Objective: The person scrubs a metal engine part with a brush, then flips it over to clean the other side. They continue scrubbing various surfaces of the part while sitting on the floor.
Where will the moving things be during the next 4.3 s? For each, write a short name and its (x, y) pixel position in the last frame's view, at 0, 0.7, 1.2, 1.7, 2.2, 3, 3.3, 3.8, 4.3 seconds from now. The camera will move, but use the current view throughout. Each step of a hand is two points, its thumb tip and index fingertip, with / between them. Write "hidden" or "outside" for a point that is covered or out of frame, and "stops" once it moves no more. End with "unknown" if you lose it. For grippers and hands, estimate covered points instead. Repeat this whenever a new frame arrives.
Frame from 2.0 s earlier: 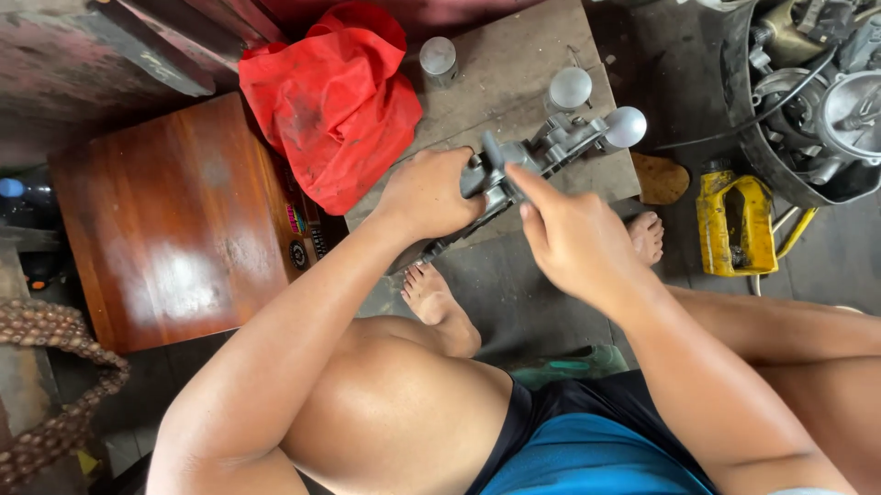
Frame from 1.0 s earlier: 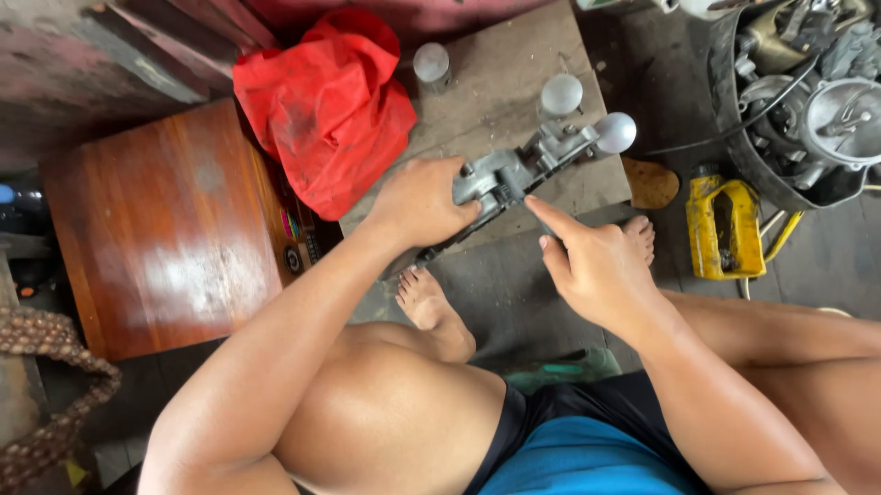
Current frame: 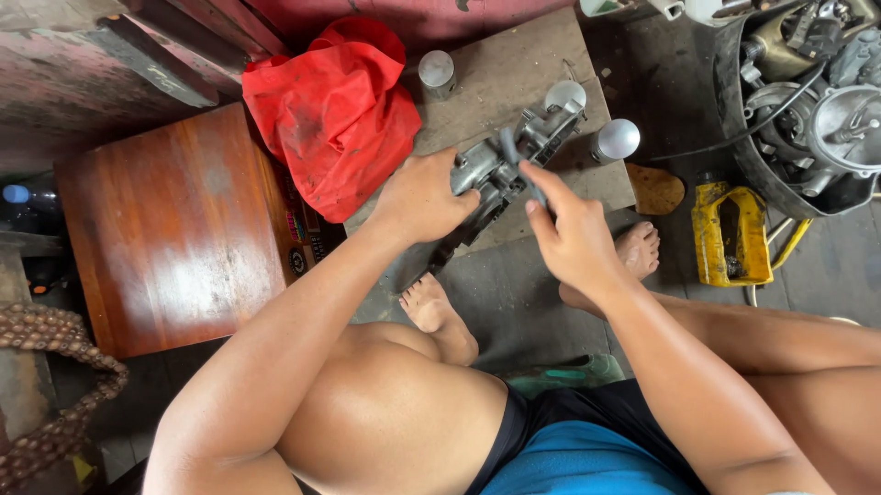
silver metal engine cover: (486, 183) (482, 181) (477, 176) (473, 181) (467, 189) (477, 183) (475, 185) (476, 189) (479, 183)
small grey-handled wire brush: (531, 186) (508, 204) (486, 215) (464, 208) (479, 185) (441, 432) (466, 416) (463, 421) (535, 295)
left hand: (479, 195)/(460, 170) (479, 201)/(461, 156) (463, 229)/(436, 163) (449, 231)/(429, 186) (475, 228)/(432, 211) (466, 228)/(430, 212) (464, 231)/(431, 213) (468, 235)/(444, 198) (479, 230)/(432, 197)
right hand: (533, 211)/(515, 175) (517, 217)/(496, 178) (511, 228)/(481, 193) (489, 221)/(457, 184) (499, 210)/(464, 171) (505, 446)/(498, 428) (473, 423)/(523, 440) (513, 444)/(442, 395) (553, 349)/(526, 252)

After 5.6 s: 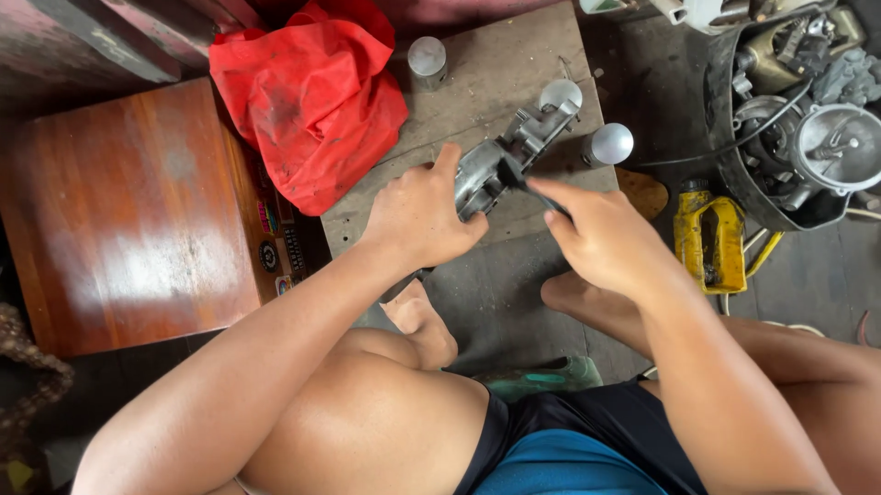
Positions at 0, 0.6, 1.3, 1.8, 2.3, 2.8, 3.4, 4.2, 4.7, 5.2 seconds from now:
silver metal engine cover: (482, 179) (480, 193) (487, 191) (481, 190) (477, 197) (481, 193) (477, 191) (481, 191) (474, 190) (482, 199)
small grey-handled wire brush: (544, 199) (539, 206) (558, 211) (536, 196) (530, 204) (513, 216) (534, 190) (545, 213) (546, 193) (537, 181)
left hand: (473, 217)/(453, 168) (472, 222)/(456, 191) (477, 220)/(459, 189) (474, 220)/(457, 194) (473, 222)/(457, 197) (474, 219)/(452, 195) (475, 221)/(451, 198) (471, 216)/(447, 192) (454, 219)/(442, 181) (463, 228)/(454, 199)
right hand: (550, 208)/(523, 177) (551, 239)/(529, 196) (554, 208)/(525, 173) (538, 230)/(514, 184) (535, 235)/(509, 192) (526, 236)/(487, 191) (542, 211)/(512, 166) (552, 235)/(529, 191) (558, 221)/(530, 183) (551, 200)/(523, 176)

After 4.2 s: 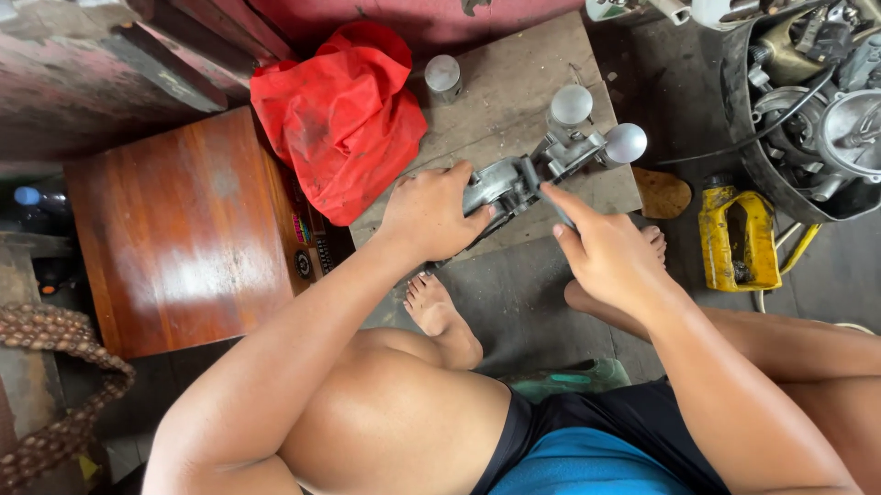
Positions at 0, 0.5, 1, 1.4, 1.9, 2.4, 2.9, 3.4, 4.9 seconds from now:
small grey-handled wire brush: (557, 208) (557, 189) (549, 179) (555, 192) (547, 180) (533, 199) (536, 172) (521, 212) (510, 243)
left hand: (487, 213)/(465, 192) (470, 216)/(460, 181) (479, 225)/(470, 198) (482, 228)/(473, 200) (484, 222)/(470, 193) (480, 206)/(457, 172) (480, 186)/(465, 169) (473, 185)/(460, 166) (475, 183)/(463, 161)
right hand: (565, 229)/(541, 188) (570, 215)/(542, 180) (563, 196)/(536, 175) (576, 205)/(547, 186) (563, 195)/(542, 174) (547, 220)/(530, 187) (544, 203)/(527, 165) (543, 238)/(515, 202) (519, 266)/(489, 230)

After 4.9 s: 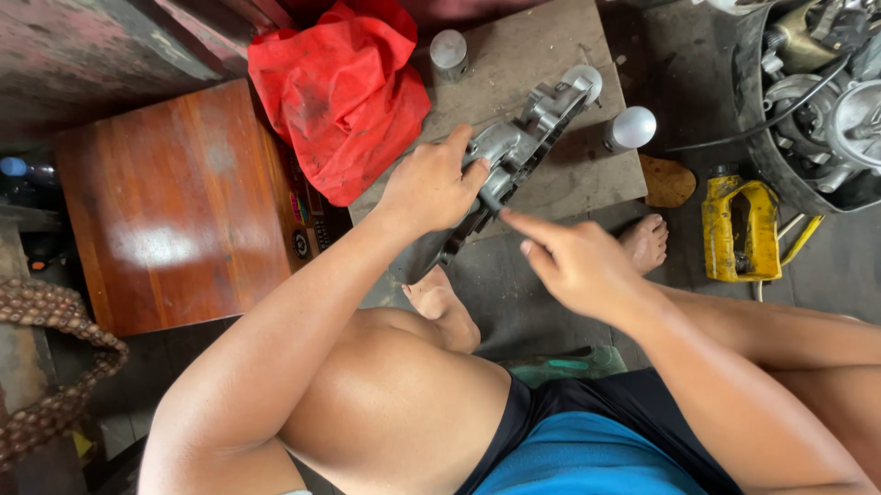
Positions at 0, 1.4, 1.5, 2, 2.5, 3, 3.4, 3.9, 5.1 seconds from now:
silver metal engine cover: (496, 165) (478, 165) (476, 165) (484, 174) (486, 172) stops
small grey-handled wire brush: (518, 224) (488, 251) (482, 251) (500, 243) (490, 247) (493, 253) (499, 235) (532, 201) (527, 206)
left hand: (483, 162)/(469, 139) (466, 138)/(464, 137) (468, 141)/(466, 138) (483, 159)/(480, 150) (483, 157)/(477, 149) (484, 151)/(474, 143) (482, 150)/(471, 144) (481, 143)/(468, 142) (488, 150)/(472, 139)
right hand: (526, 247)/(496, 210) (497, 262)/(483, 238) (496, 264)/(475, 240) (525, 278)/(488, 247) (518, 278)/(480, 249) (524, 280)/(488, 252) (524, 267)/(489, 240) (542, 228)/(524, 200) (540, 220)/(514, 197)

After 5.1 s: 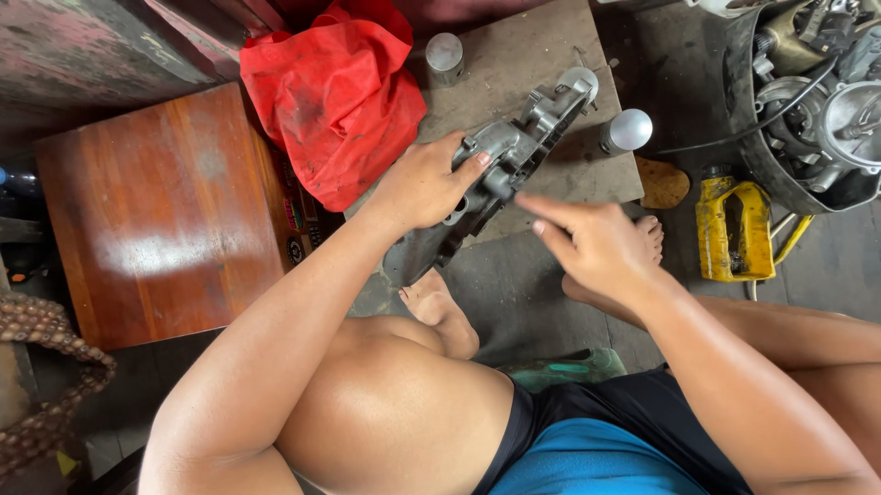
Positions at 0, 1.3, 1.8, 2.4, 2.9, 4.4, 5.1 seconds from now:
silver metal engine cover: (490, 172) (496, 170) (497, 166) (500, 169) (497, 167) (503, 169) (508, 172)
small grey-handled wire brush: (531, 210) (568, 176) (547, 171) (544, 159) (542, 158) (550, 172) (580, 174)
left hand: (492, 154)/(473, 144) (492, 187)/(481, 133) (490, 181)/(471, 145) (494, 176)/(473, 148) (499, 179)/(477, 155) (501, 181)/(477, 159) (502, 188)/(481, 161)
right hand: (545, 225)/(518, 201) (576, 200)/(557, 168) (558, 193)/(535, 163) (551, 196)/(532, 171) (554, 181)/(544, 161) (556, 199)/(543, 169) (594, 195)/(571, 158)

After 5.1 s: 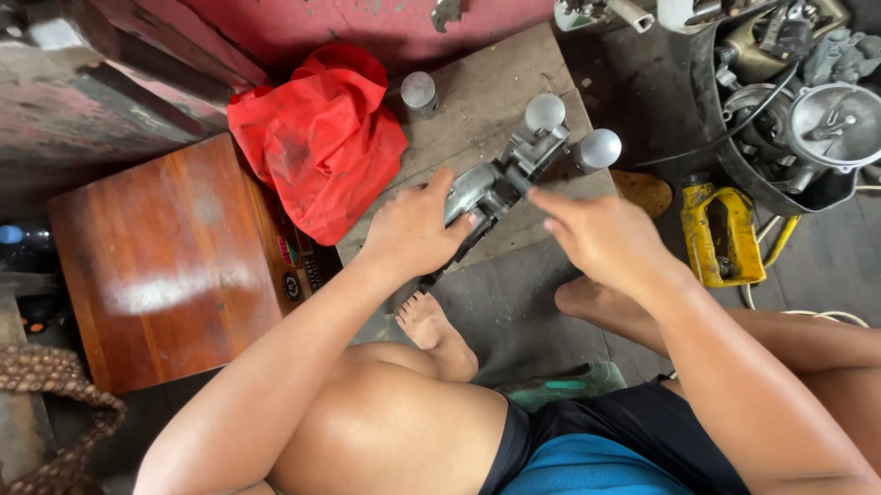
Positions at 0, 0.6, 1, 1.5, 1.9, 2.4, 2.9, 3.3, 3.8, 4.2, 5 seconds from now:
small grey-handled wire brush: (541, 202) (568, 159) (577, 159) (555, 166) (559, 172) (586, 157) (578, 161) (570, 159) (566, 153) (556, 152) (554, 155)
left hand: (469, 220)/(449, 195) (466, 223)/(448, 201) (466, 222)/(448, 201) (467, 222)/(447, 200) (467, 228)/(448, 204) (469, 224)/(447, 201) (466, 226)/(449, 204) (468, 230)/(451, 207) (469, 232)/(453, 209) (471, 241)/(454, 215) (473, 240)/(454, 213)
right hand: (556, 221)/(532, 187) (579, 179)/(558, 154) (590, 178)/(568, 154) (568, 170)/(543, 150) (574, 175)/(548, 155) (597, 177)/(577, 156) (602, 173)/(575, 148) (599, 174)/(563, 142) (589, 157)/(564, 145) (577, 157)/(556, 147) (573, 162)/(552, 147)

